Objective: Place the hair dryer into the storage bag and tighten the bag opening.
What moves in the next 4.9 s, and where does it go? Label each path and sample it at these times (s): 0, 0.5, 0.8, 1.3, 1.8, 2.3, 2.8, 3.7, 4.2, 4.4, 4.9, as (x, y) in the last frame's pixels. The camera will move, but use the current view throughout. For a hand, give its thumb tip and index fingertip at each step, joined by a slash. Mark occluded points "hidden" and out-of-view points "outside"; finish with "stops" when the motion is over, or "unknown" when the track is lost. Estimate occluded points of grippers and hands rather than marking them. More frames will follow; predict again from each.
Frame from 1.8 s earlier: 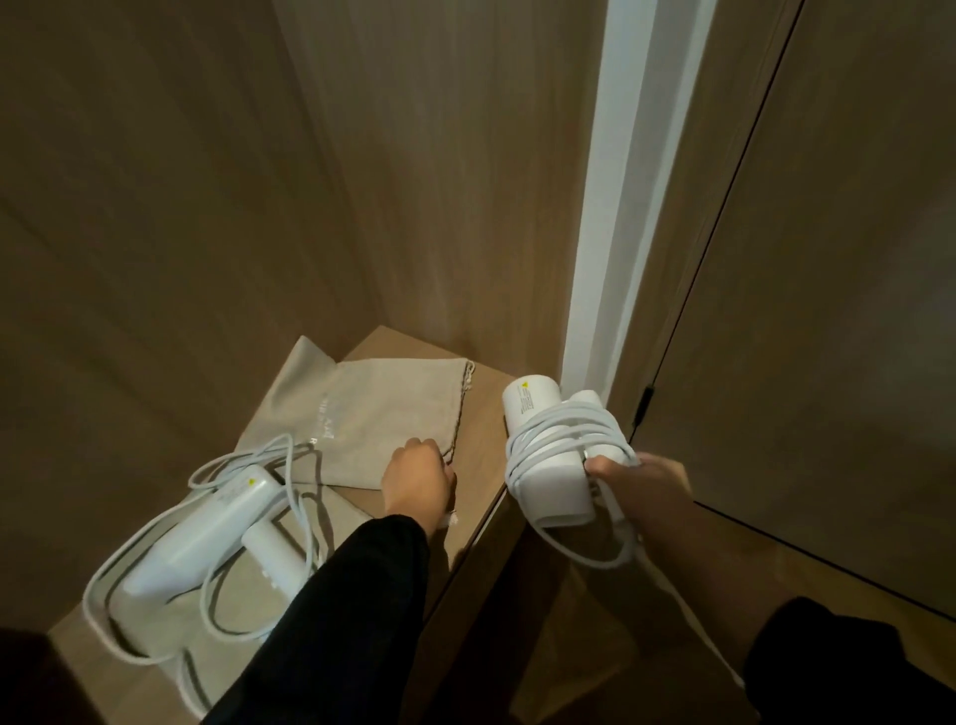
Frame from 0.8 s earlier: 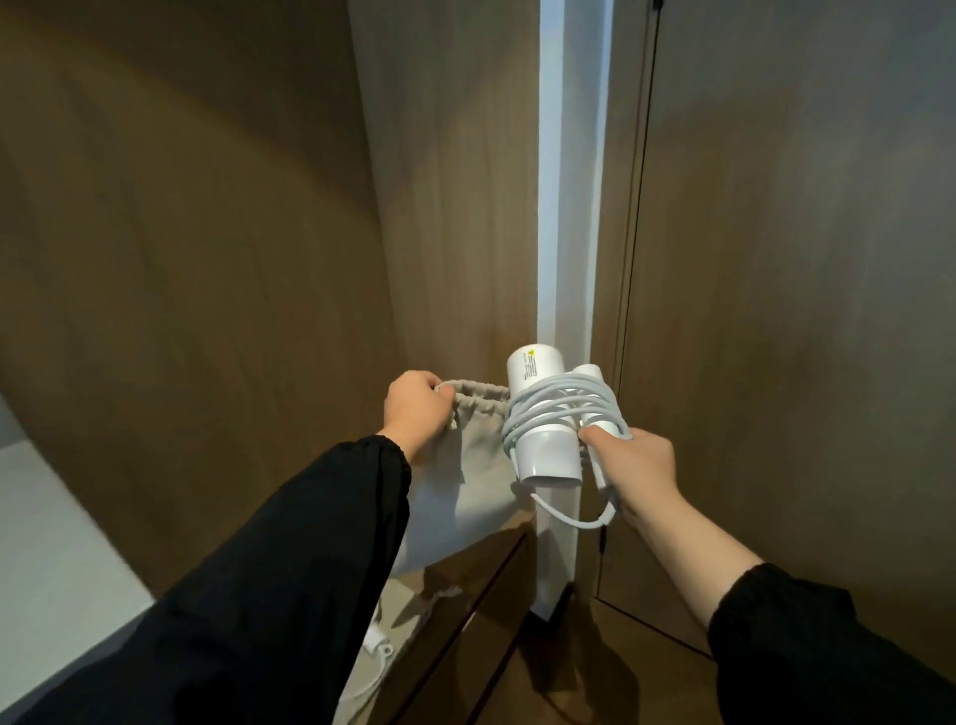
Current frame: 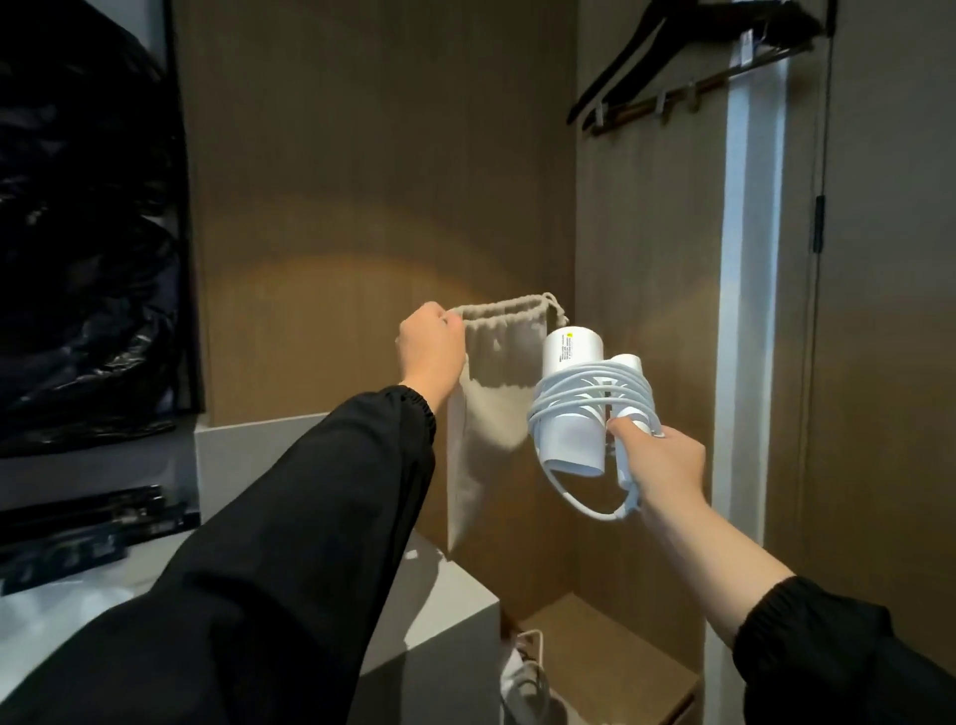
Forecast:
white hair dryer: (586, 401) (530, 472) (514, 509) (477, 541) (446, 574) (442, 574) (442, 574) (433, 575) stops
beige drawstring bag: (493, 411) (408, 558) (341, 545) (333, 542) (304, 546) (312, 542) (306, 545) (315, 542) stops
left hand: (441, 317)/(446, 338) (373, 586)/(365, 580) (415, 591)/(405, 595) (393, 550)/(388, 569) (381, 501)/(385, 526) (404, 501)/(410, 515) (394, 520)/(398, 532) (412, 528)/(421, 499) (414, 539)/(425, 503) (420, 546)/(433, 520) (406, 537)/(421, 520)
right hand: (612, 415)/(617, 423) (555, 486)/(562, 496) (543, 516)/(555, 527) (504, 547)/(515, 552) (473, 569)/(487, 573) (468, 575)/(488, 590) (465, 578)/(484, 594) (452, 560)/(472, 570) (470, 544)/(462, 559) (478, 558)/(472, 568) (493, 550)/(486, 557)

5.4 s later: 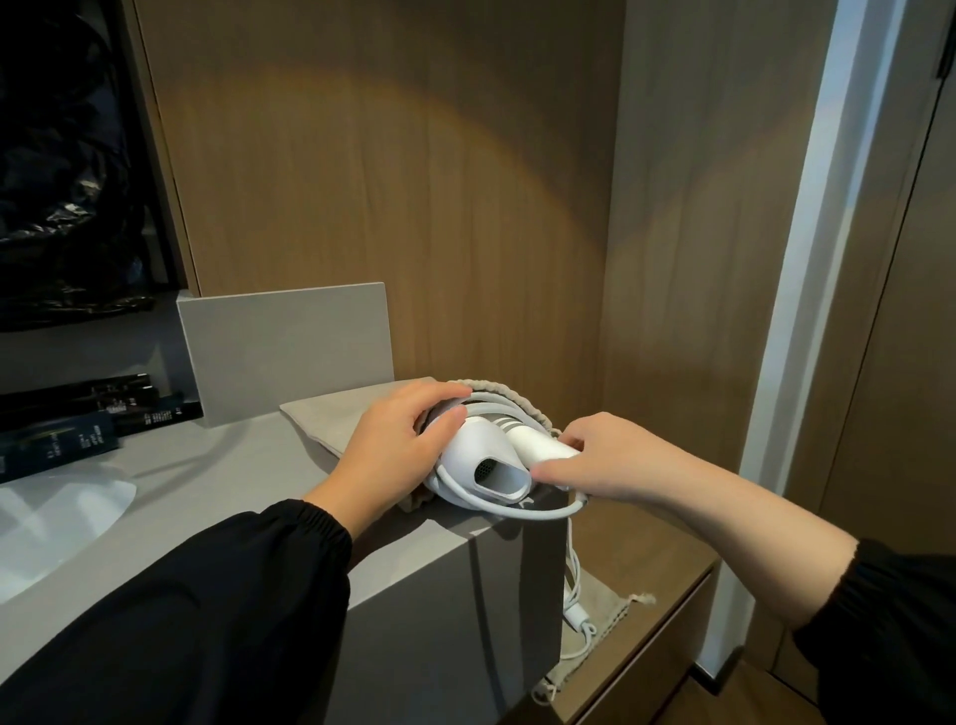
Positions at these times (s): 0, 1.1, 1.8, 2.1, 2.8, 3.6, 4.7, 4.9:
white hair dryer: (493, 451) (458, 440) (463, 439) (475, 451) (467, 465) (451, 442) (419, 455) (446, 452)
beige drawstring bag: (351, 417) (367, 401) (344, 409) (359, 405) (373, 400) (376, 396) (398, 406) (398, 407)
left hand: (457, 405)/(476, 391) (374, 409)/(403, 381) (487, 470)/(464, 384) (487, 481)/(491, 447) (470, 482)/(483, 451) (473, 462)/(471, 391) (329, 446)/(341, 387) (345, 461)/(349, 411)
right hand: (526, 462)/(555, 477) (498, 430)/(528, 454) (515, 419)/(505, 416) (510, 442)/(509, 437) (499, 436)/(496, 436) (502, 441)/(501, 463) (497, 445)/(494, 458) (490, 449)/(496, 463)

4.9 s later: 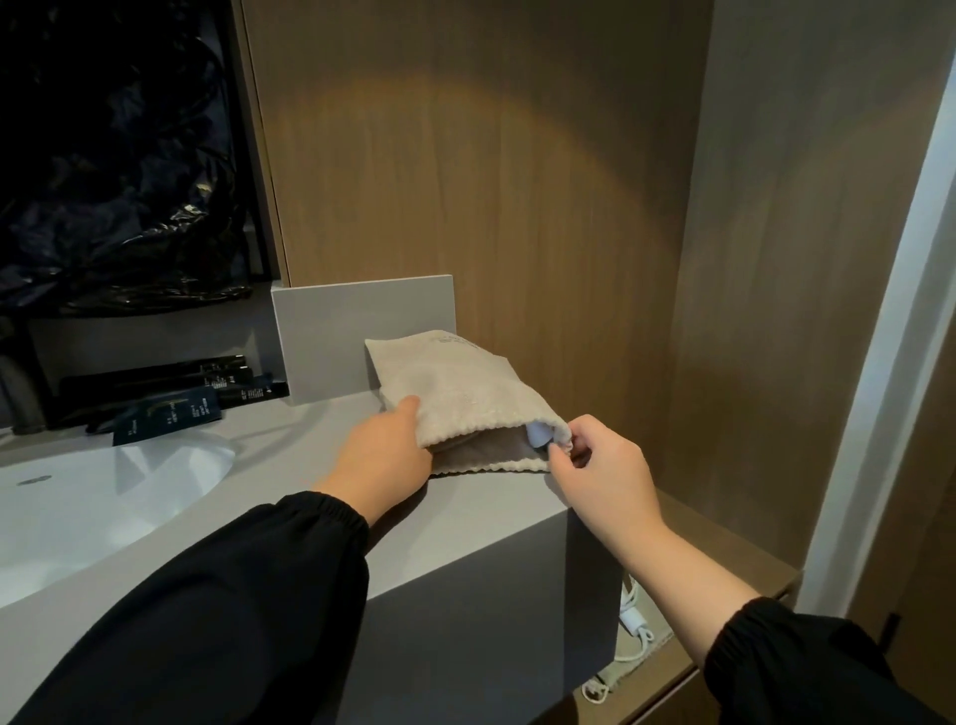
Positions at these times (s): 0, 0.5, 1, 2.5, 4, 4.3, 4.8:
white hair dryer: (508, 441) (588, 422) hidden hidden hidden hidden hidden
beige drawstring bag: (463, 395) (555, 387) (897, 713) outside outside outside (860, 719)
left hand: (412, 443)/(417, 397) (506, 445)/(543, 410) (725, 500)/(745, 505) (831, 485)/(889, 493) (877, 561)/(901, 584) (847, 528)/(855, 572) (809, 498)/(820, 532)
right hand: (551, 441)/(557, 455) (682, 401)/(670, 418) outside outside (876, 616)/(890, 625) (931, 584)/(942, 598) outside/(955, 636)

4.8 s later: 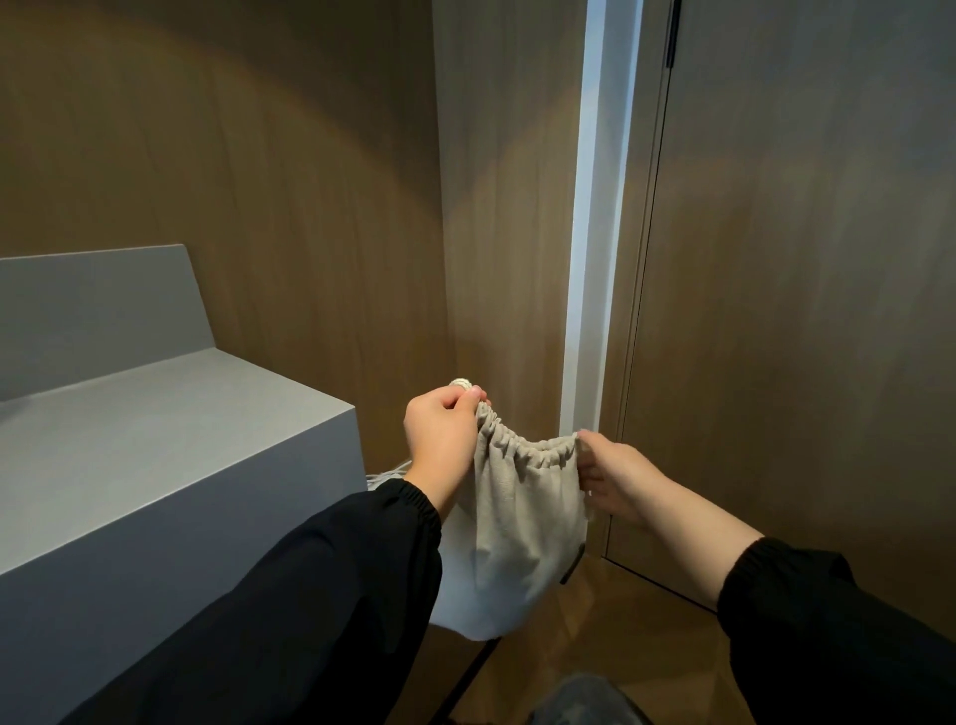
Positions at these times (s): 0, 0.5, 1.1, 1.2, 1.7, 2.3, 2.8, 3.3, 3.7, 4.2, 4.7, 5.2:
beige drawstring bag: (508, 531) (509, 534) (531, 541) (541, 563) (539, 574) (555, 593) (519, 564) (510, 566) (532, 543) (519, 539) (498, 548) (500, 534)
left hand: (470, 392)/(479, 415) (442, 426)/(457, 421) (423, 403)/(439, 407) (437, 404)/(453, 409) (509, 450)/(523, 447) (531, 490)/(534, 490) (507, 408)/(511, 434) (479, 406)/(493, 431) (467, 406)/(478, 441) (474, 414)/(437, 374) (521, 456)/(510, 450) (521, 436)/(510, 417)
right hand: (574, 440)/(563, 463) (590, 422)/(578, 419) (609, 377)/(595, 383) (588, 376)/(573, 383) (556, 360)/(542, 367) (578, 379)/(564, 385) (609, 376)/(565, 394) (555, 432)/(532, 445) (595, 407)/(577, 424) (565, 380)/(553, 399) (556, 369)/(566, 417) (527, 457)/(531, 449)

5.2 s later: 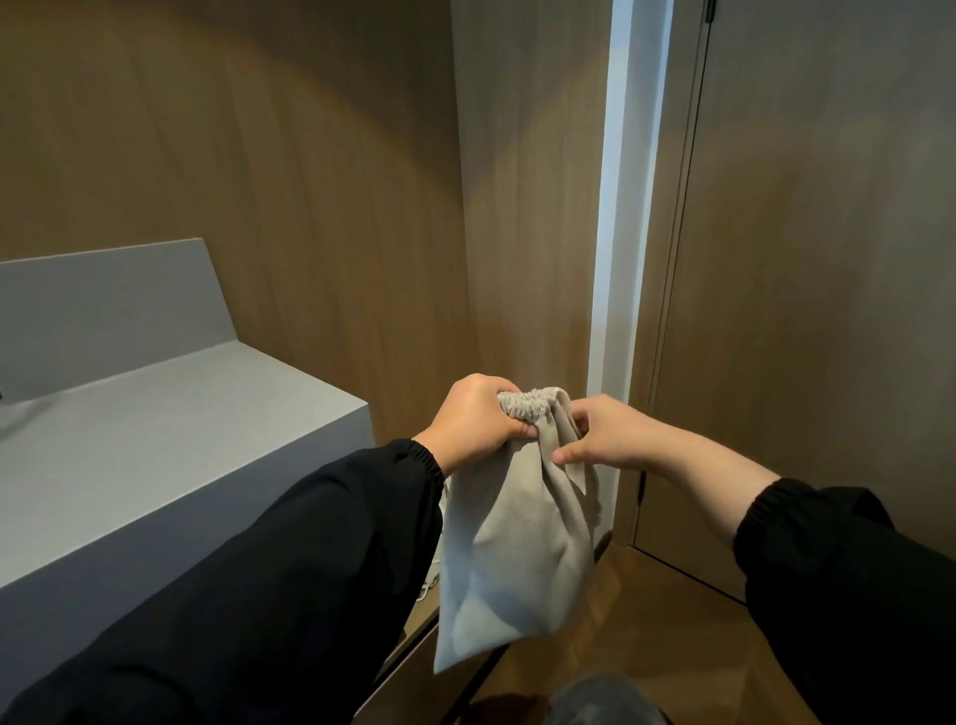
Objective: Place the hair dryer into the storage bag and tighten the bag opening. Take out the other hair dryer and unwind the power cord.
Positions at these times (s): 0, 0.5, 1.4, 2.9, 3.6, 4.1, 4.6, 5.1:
beige drawstring bag: (515, 535) (525, 448) (503, 393) (501, 436) stops
white hair dryer: (396, 489) (396, 489) (396, 489) (396, 489) (396, 489) (422, 408) (449, 290) (448, 190)
left hand: (538, 434)/(527, 414) (529, 385)/(514, 385) (501, 384)/(500, 384) (477, 473)/(475, 455) (405, 553)/(385, 550) (403, 537)/(397, 536) (427, 455)/(428, 454) (428, 338)/(436, 328)
right hand: (545, 456)/(549, 447) (552, 385)/(548, 379) (541, 418)/(539, 424) (529, 454)/(525, 458) (451, 505)/(462, 503) (429, 515)/(439, 516) (466, 436)/(472, 441) (484, 308)/(495, 314)

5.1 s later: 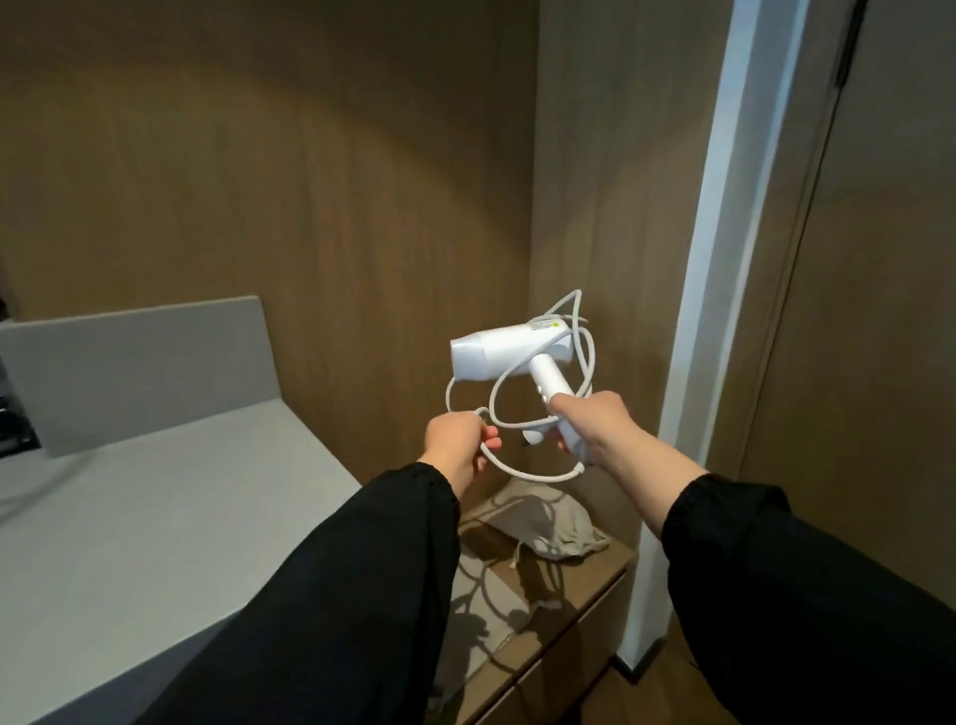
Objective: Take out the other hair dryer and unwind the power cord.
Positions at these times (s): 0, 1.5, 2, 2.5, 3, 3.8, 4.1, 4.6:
white hair dryer: (518, 350) (216, 418) (201, 426) (203, 425) (209, 425) (242, 424) (216, 423) (196, 429)
left hand: (475, 436)/(486, 423) (169, 457)/(199, 449) (236, 495)/(232, 502) (213, 474)/(209, 486) (194, 480)/(190, 476) (238, 419)/(256, 412) (276, 432)/(288, 428) (271, 425)/(263, 438)
right hand: (543, 409)/(555, 412) (266, 453)/(276, 478) (317, 426)/(306, 393) (235, 459)/(237, 443) (268, 449)/(261, 456) (382, 424)/(367, 417) (375, 423)/(369, 416) (363, 415)/(323, 440)

